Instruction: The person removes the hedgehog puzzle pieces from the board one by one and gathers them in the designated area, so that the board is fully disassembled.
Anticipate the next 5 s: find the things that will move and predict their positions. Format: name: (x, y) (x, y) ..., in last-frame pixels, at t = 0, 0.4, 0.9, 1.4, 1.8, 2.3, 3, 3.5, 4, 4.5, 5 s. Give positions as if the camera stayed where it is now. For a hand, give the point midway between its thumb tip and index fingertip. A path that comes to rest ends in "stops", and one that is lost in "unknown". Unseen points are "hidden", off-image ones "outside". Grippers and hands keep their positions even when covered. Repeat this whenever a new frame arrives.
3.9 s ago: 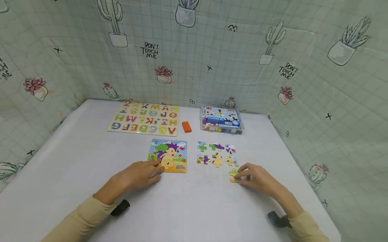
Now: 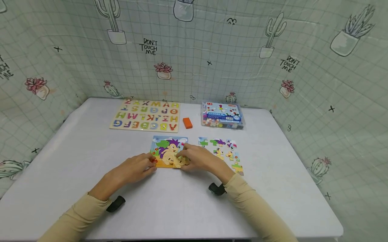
yellow puzzle piece with hedgehog belly: (179, 163) (194, 169) (214, 170) (219, 169) (219, 169) (217, 169) (220, 169) stops
right hand: (181, 162) (196, 168) (216, 170) (222, 169) (222, 169) (218, 167) (186, 161) (165, 159) (161, 158) stops

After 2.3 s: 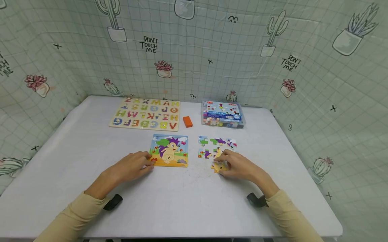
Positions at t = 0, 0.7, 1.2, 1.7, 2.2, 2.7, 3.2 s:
right hand: (218, 166) (186, 159) (165, 157) (161, 157) stops

